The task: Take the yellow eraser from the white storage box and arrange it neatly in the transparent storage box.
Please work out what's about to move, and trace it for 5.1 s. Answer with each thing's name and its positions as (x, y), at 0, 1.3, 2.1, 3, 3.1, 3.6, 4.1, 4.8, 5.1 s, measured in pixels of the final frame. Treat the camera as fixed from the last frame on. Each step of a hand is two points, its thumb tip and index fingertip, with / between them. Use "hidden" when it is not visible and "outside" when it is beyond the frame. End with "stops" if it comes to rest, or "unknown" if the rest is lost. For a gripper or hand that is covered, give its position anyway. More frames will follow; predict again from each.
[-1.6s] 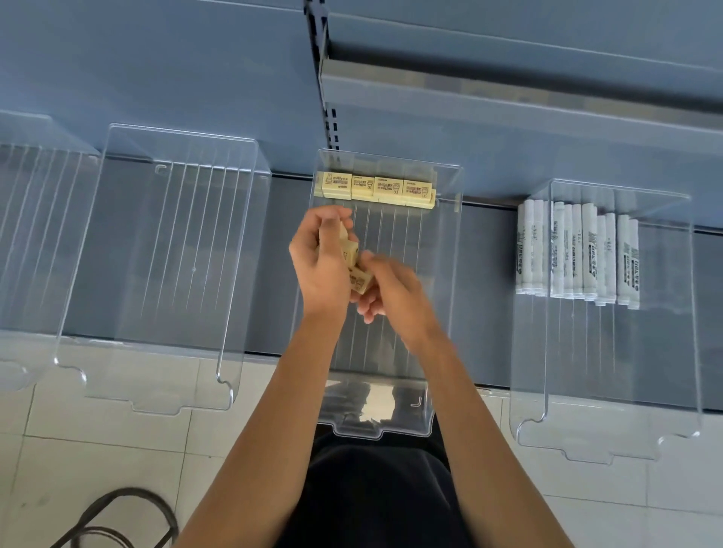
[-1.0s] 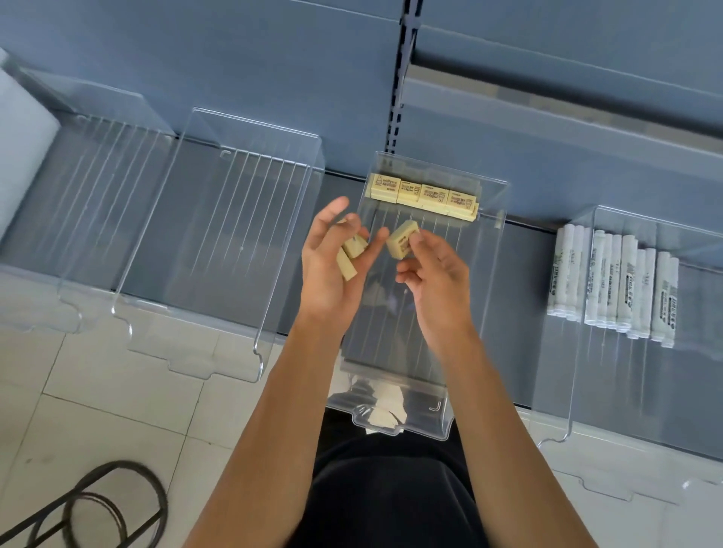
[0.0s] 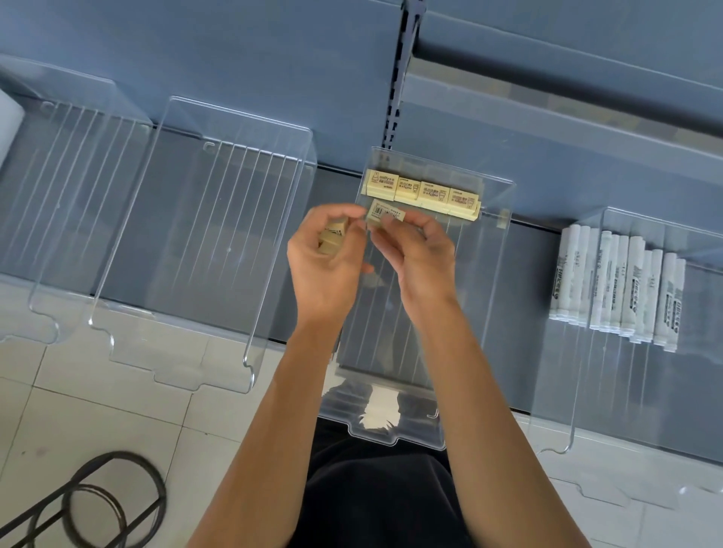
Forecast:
yellow eraser: hidden hidden hidden (387, 260) (394, 260) (417, 252) (414, 229) (408, 210) (403, 209)
handful of yellow erasers: (332, 236) (305, 225) (309, 227) (371, 273) (370, 279) (387, 290) (363, 240) (371, 222) (372, 225)
left hand: (354, 222)/(362, 212) (322, 215)/(329, 204) (326, 218)/(332, 207) (404, 271)/(385, 224) (398, 277)/(385, 235) (382, 256)/(405, 257) (361, 209)/(376, 211) (354, 179)/(375, 197) (353, 184)/(375, 199)
right hand: (384, 218)/(391, 214) (390, 207)/(393, 209) (392, 214)/(388, 205) (391, 254)/(388, 261) (404, 252)/(396, 261) (426, 249)/(426, 244) (426, 214)/(415, 238) (416, 210)/(415, 217) (409, 214)/(414, 216)

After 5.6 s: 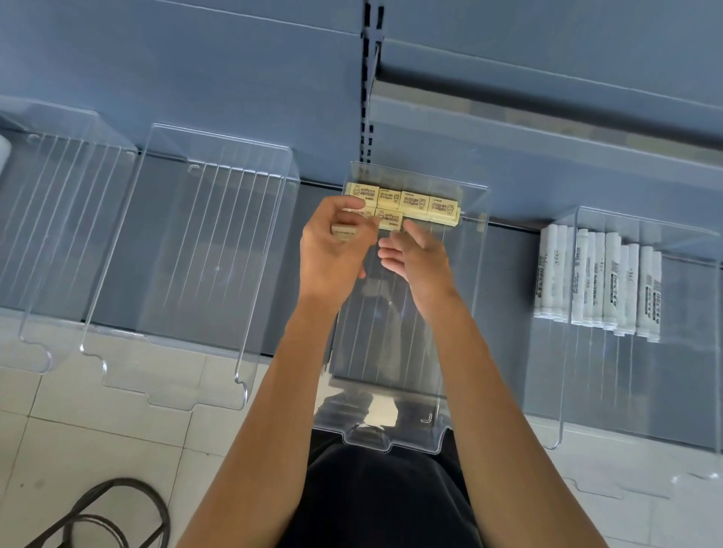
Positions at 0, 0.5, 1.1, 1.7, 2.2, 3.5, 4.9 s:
yellow eraser: hidden (382, 256) (413, 239) (420, 228) stops
yellow eraser: hidden hidden hidden (378, 241) (380, 242) (407, 256) (425, 227)
handful of yellow erasers: (345, 232) (372, 276) hidden hidden hidden hidden hidden
left hand: (367, 219)/(364, 205) (377, 249)/(381, 243) (373, 246)/(390, 243) (380, 249)/(381, 237) (386, 239)/(394, 243) (413, 266)/(419, 238) (405, 222)/(409, 218)
right hand: (395, 231)/(394, 215) (380, 262)/(388, 257) (423, 235)/(422, 235) (433, 234)/(436, 228) (429, 226)/(431, 225) (421, 256)/(411, 268) (421, 240)/(431, 223)

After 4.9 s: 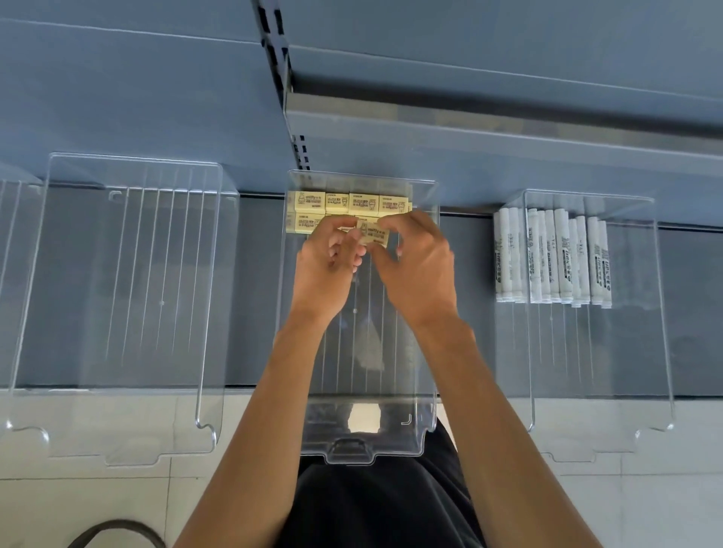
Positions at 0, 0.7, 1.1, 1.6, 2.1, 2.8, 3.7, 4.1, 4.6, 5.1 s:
yellow eraser: (374, 233) (391, 231) (394, 228) (391, 227) (408, 222) stops
left hand: (354, 230)/(357, 224) (352, 252)/(356, 235) (357, 251)/(369, 230) (358, 261)/(362, 230) (342, 295)/(355, 263) outside outside outside outside outside
right hand: (373, 245)/(380, 227) (401, 229)/(406, 219) (413, 235)/(415, 232) (404, 233)/(400, 234) (396, 283)/(392, 262) outside outside outside outside outside

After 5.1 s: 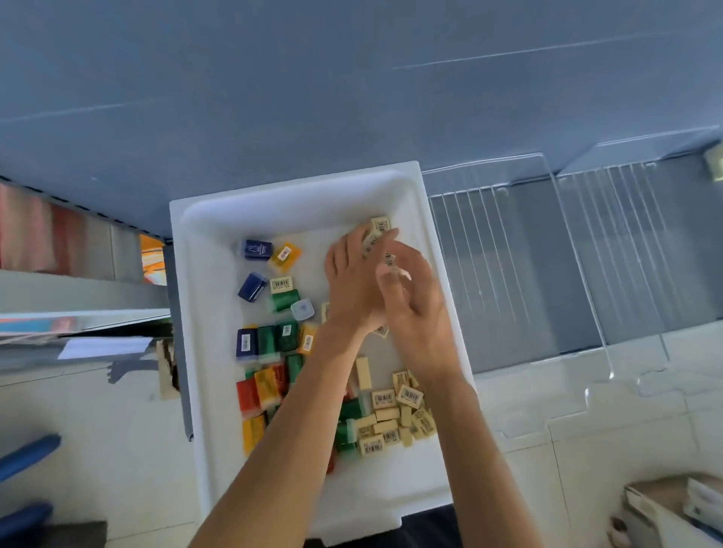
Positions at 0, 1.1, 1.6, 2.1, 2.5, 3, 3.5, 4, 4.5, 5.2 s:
handful of yellow erasers: (378, 232) (384, 243) (376, 263) (356, 290) (357, 280) (345, 287) (353, 344) (389, 366) (380, 363) (604, 419)
left hand: (402, 261)/(394, 232) (393, 267)/(389, 227) (370, 260)/(382, 239) (371, 310)/(354, 281) (369, 296)/(353, 271) (358, 308)/(357, 279) (376, 398)/(368, 356) (419, 382)/(409, 386) (423, 419)/(416, 377) (712, 522)/(720, 486)
right hand: (385, 262)/(381, 239) (387, 301)/(389, 284) (360, 332)/(371, 306) (368, 325)/(381, 291) (379, 318)/(385, 292) (389, 316)/(390, 291) (386, 374)/(369, 375) (437, 414)/(432, 406) (435, 410)/(427, 395) (714, 497)/(691, 496)

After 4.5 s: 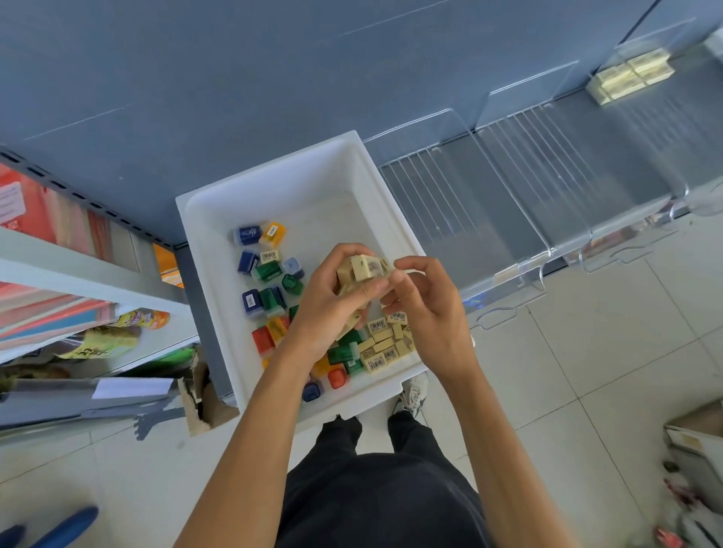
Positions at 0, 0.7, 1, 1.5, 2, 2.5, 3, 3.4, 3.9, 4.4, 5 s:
handful of yellow erasers: (361, 278) (587, 271) outside outside outside outside outside (706, 67) (692, 62) (687, 63) (684, 66)
yellow eraser: hidden (601, 291) outside outside outside outside outside (722, 51) (636, 78) (635, 81) (623, 84)
left hand: (390, 279)/(381, 257) (616, 292)/(615, 267) outside outside outside outside outside (718, 64)/(714, 52) (704, 54)/(694, 48) (701, 55)/(686, 49) (698, 57)/(681, 53)
right hand: (397, 270)/(392, 269) (622, 284)/(609, 291) outside outside outside outside outside outside (645, 71)/(646, 72) (642, 78)/(648, 75) (633, 74)/(632, 82)

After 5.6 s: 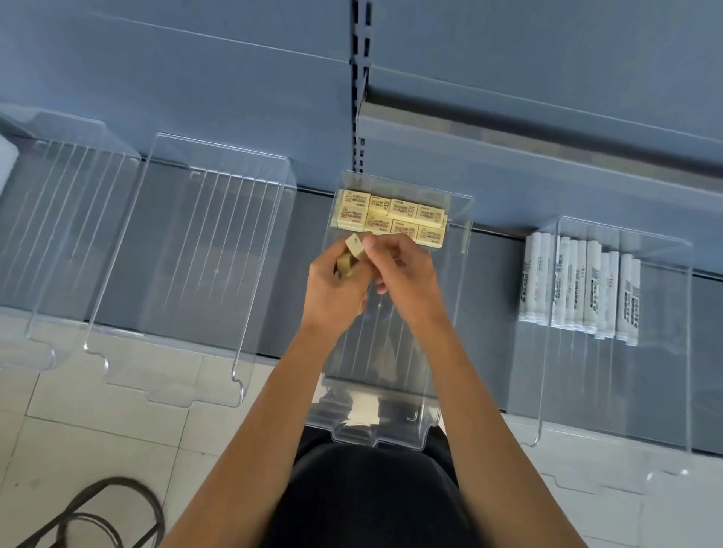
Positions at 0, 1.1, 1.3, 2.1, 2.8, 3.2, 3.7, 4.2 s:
handful of yellow erasers: (348, 261) (350, 276) (343, 275) (349, 261) (342, 254) (347, 255) (353, 259) (357, 265)
yellow eraser: (356, 245) (381, 256) (384, 257) (393, 232) (389, 239) (379, 222) stops
left hand: (368, 259)/(378, 253) (372, 263)/(368, 255) (367, 259)/(363, 253) (351, 232)/(374, 232) (346, 228)/(353, 226) (352, 230)/(360, 229) (357, 234)/(367, 234) (391, 258)/(378, 248)
right hand: (366, 235)/(364, 243) (389, 237)/(385, 251) (396, 249)/(392, 239) (400, 233)/(405, 228) (393, 245)/(407, 235) (386, 231)/(392, 229) (389, 228)/(392, 224) (392, 258)/(385, 271)

